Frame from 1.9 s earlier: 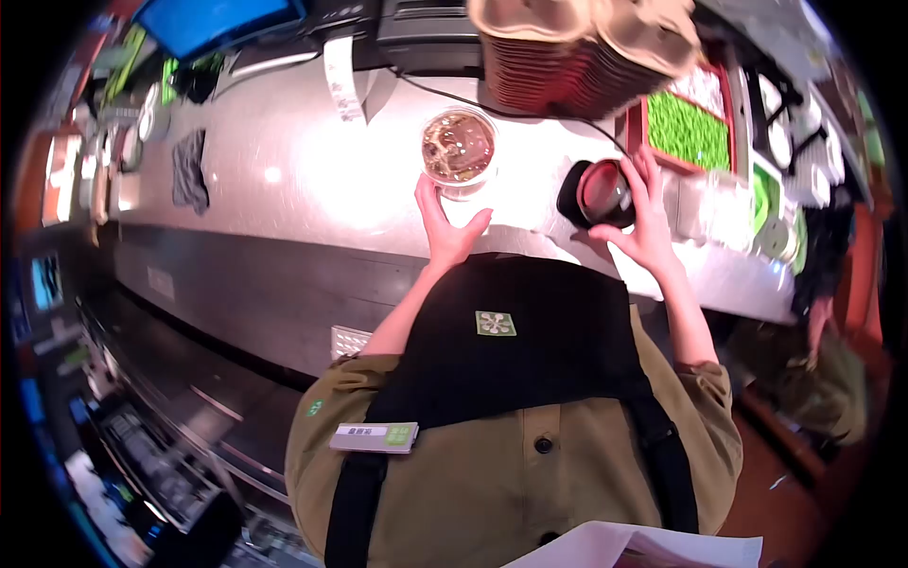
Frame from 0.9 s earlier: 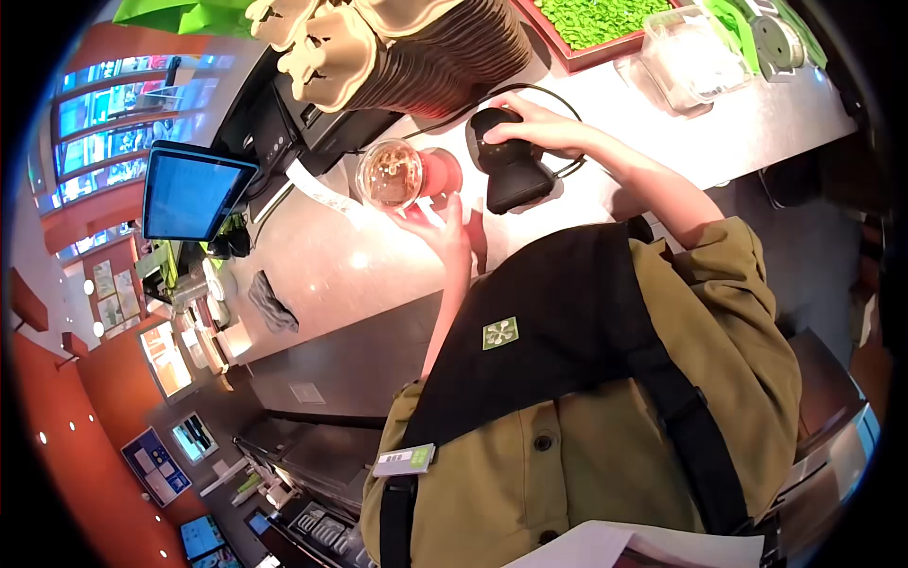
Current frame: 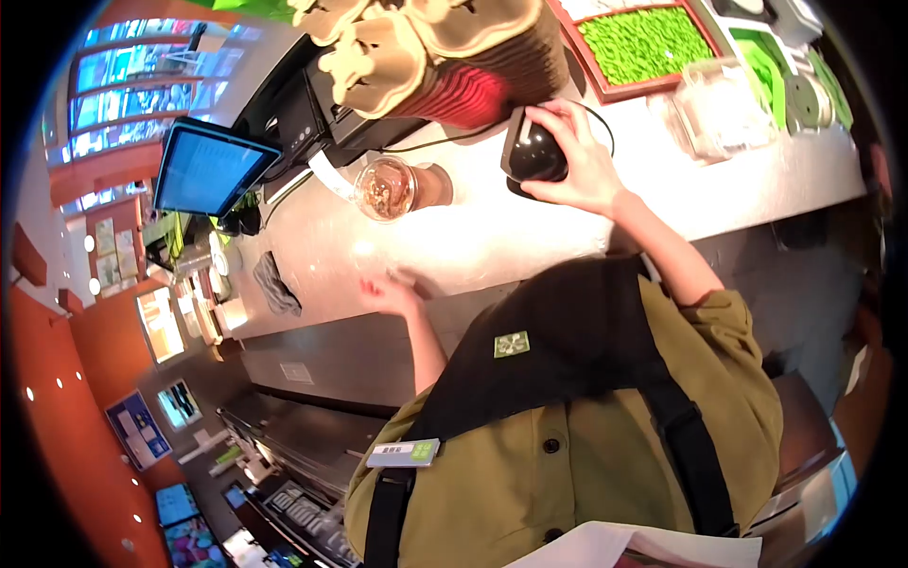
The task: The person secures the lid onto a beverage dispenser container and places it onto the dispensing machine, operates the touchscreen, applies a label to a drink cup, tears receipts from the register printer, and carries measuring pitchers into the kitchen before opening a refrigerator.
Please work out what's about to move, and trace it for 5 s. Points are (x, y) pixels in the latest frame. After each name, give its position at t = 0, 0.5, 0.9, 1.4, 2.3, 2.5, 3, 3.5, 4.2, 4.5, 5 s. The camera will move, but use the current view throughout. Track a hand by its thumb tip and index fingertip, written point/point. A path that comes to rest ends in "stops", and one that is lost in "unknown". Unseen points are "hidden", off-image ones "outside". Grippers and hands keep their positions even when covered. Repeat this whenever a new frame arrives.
black barcode scanner: (535, 151) (522, 175) stops
left hand: (373, 276)/(360, 280) (467, 377)/(474, 375) (462, 448)/(468, 445) (359, 402)/(360, 403) (260, 398)/(262, 396) (253, 412)/(253, 411) (238, 441)/(239, 441) (253, 454)/(253, 455) (249, 447)/(250, 449) (246, 446)/(247, 450) (225, 430)/(226, 434)
right hand: (532, 184)/(531, 113) (414, 325)/(403, 290) (281, 357)/(284, 352) (236, 412)/(236, 413) (229, 386)/(230, 384) (229, 392)/(230, 391) (230, 369)/(230, 368) (213, 395)/(214, 394) (221, 403)/(221, 401) (216, 411)/(216, 410) (219, 411)/(218, 412)

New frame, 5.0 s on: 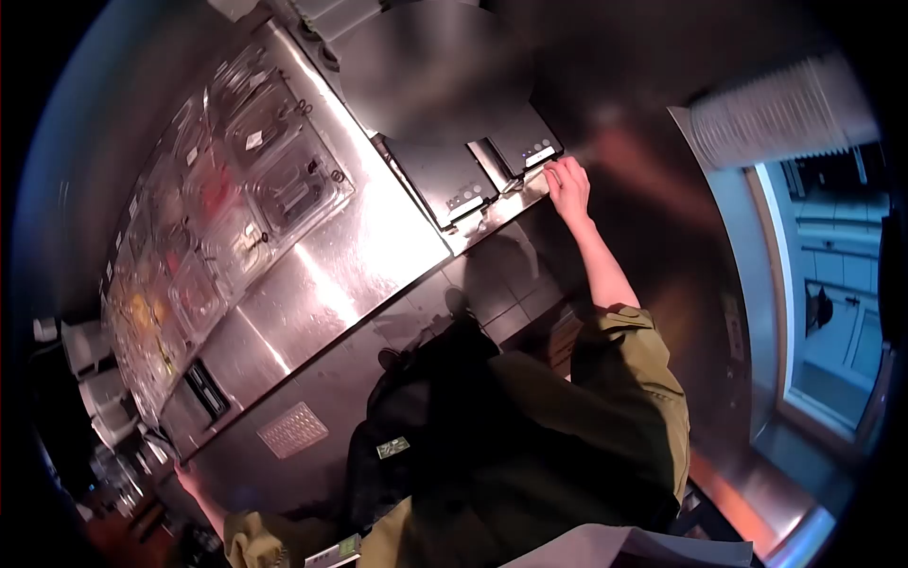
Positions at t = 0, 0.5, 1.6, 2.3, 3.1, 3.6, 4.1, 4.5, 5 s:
white and green label sticker: hidden hidden hidden (207, 558) (171, 552) (182, 562) (170, 551) outside outside
left hand: (189, 458)/(175, 455) (237, 490)/(236, 486) (304, 485)/(298, 475) (356, 548)/(360, 544) (229, 553)/(231, 552) outside/(205, 567) outside outside outside
right hand: (547, 172)/(550, 168) (545, 172)/(547, 169) (207, 524)/(203, 532) (203, 557)/(201, 556) (168, 552)/(168, 551) (179, 560)/(178, 560) (168, 551)/(167, 550) outside outside

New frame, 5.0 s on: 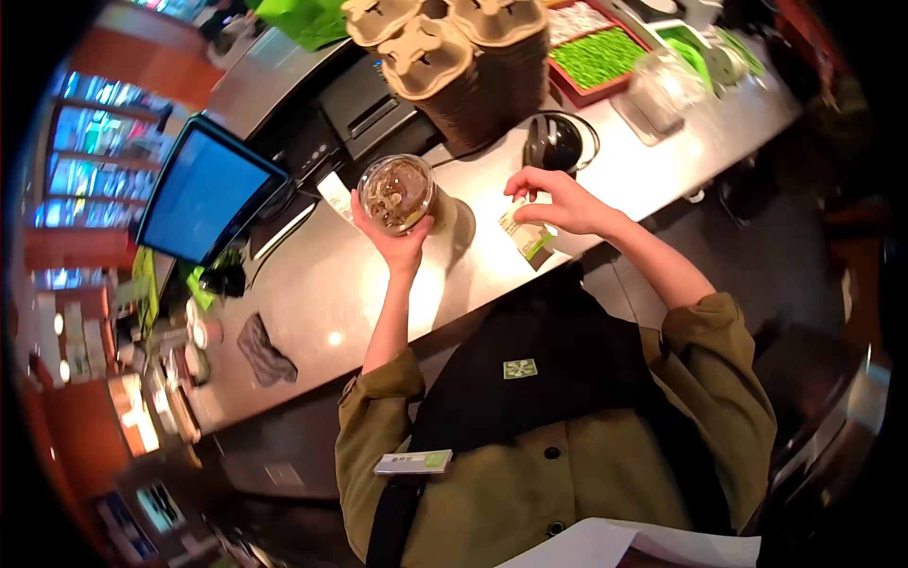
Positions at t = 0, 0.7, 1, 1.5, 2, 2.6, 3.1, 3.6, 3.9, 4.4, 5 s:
clear lidded drink cup: (400, 196) (365, 212) (359, 196) (398, 183) (298, 106) (223, 72) (213, 94) (202, 117) (200, 125) (200, 113) (202, 124)
black barcode scanner: (552, 145) (552, 145) (552, 145) (523, 168) (580, 134) (593, 136) stops
white and green label sticker: (525, 230) (453, 181) (427, 184) (449, 188) hidden hidden hidden hidden hidden hidden hidden
left hand: (434, 216)/(353, 191) (421, 251)/(297, 222) (399, 233)/(291, 213) (430, 218)/(335, 188) (332, 123)/(256, 121) (244, 58)/(200, 94) (238, 79)/(204, 122) (231, 103)/(212, 143) (231, 120)/(220, 141) (240, 108)/(237, 118) (237, 115)/(230, 121)
right hand: (519, 218)/(512, 195) (449, 195)/(441, 144) (500, 213)/(493, 181) (546, 191)/(519, 115) (592, 160)/(576, 97) unknown

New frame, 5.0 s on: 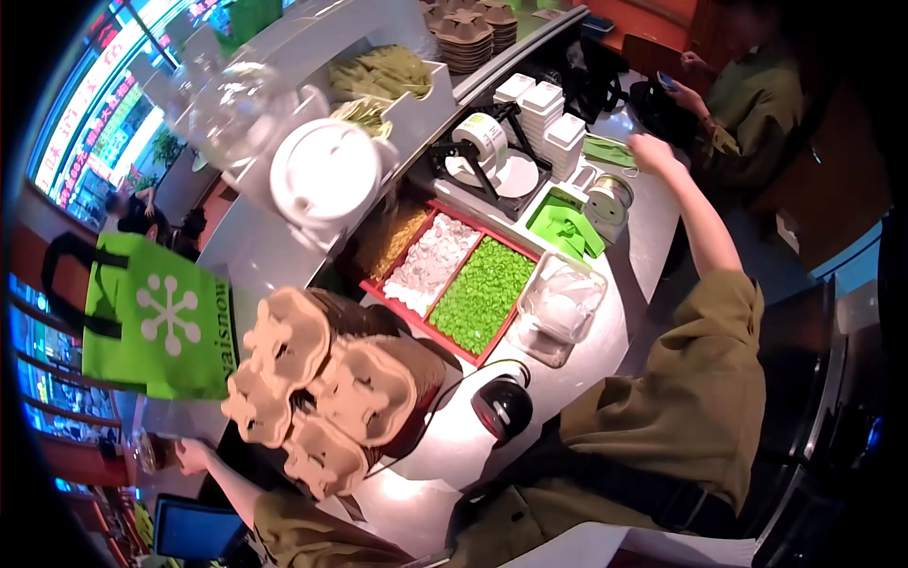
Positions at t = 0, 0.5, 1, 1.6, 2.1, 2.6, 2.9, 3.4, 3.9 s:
clear lidded drink cup: (153, 453) (146, 450) (146, 450) (142, 457) (139, 448) (143, 478) stops
wrapped straw: hidden (244, 494) (180, 430) hidden hidden hidden hidden hidden hidden
left hand: (179, 438)/(175, 441) (209, 438)/(199, 438) outside outside stops
right hand: (638, 151)/(638, 151) outside (187, 428)/(190, 421) (135, 462)/(120, 424) (144, 453)/(118, 425) (257, 562)/(247, 561) (225, 538)/(212, 540) (220, 537)/(212, 542) (215, 555)/(208, 558)

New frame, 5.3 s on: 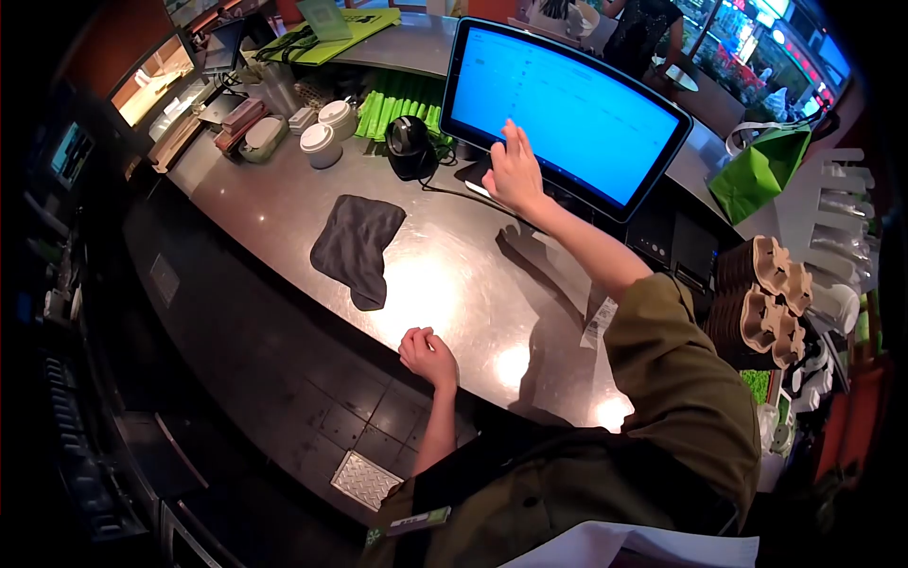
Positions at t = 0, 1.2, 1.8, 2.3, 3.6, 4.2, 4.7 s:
right hand: (492, 170)/(499, 152) (486, 289)/(488, 274) (486, 288)/(492, 279) (490, 285)/(493, 270) (481, 180)/(489, 163) (488, 289)/(492, 278) (507, 381)/(508, 367)

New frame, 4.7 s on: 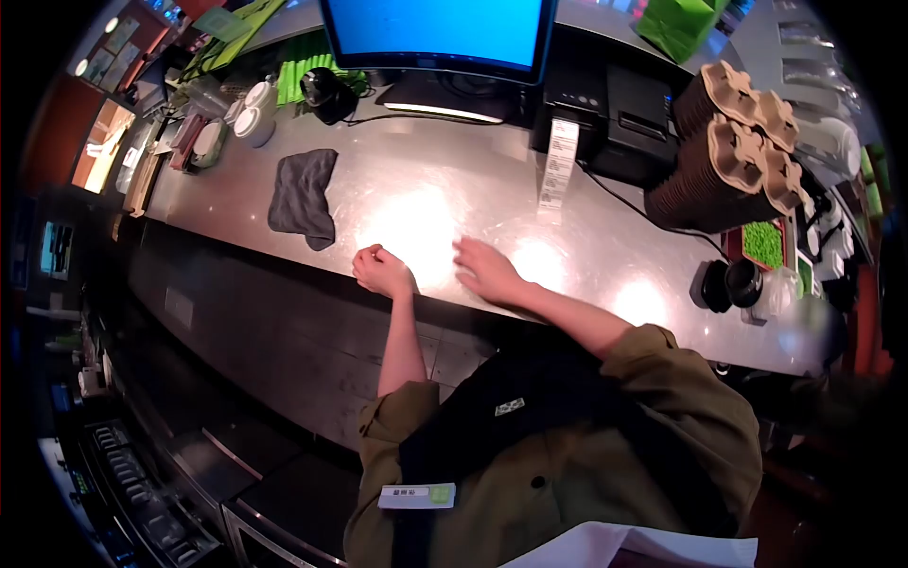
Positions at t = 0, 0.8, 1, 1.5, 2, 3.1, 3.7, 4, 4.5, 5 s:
dark gray cloth: (304, 196) (306, 179) (304, 184) (510, 226) (537, 226) (550, 198) stops
left hand: (378, 252)/(380, 250) (318, 181)/(305, 172) (331, 183)/(313, 179) (529, 253)/(513, 221) (553, 247)/(531, 222) (554, 224)/(539, 199) (547, 219)/(538, 187) (542, 158)/(551, 161) (568, 172)/(571, 162) (568, 172)/(570, 160)
right hand: (461, 276)/(460, 261) (667, 310)/(670, 302) (664, 309)/(666, 303) (661, 306)/(663, 302) (663, 309)/(663, 304) (576, 217)/(570, 216) (566, 230)/(558, 230) (568, 224)/(562, 225) (581, 161)/(580, 150) (585, 138)/(584, 134)

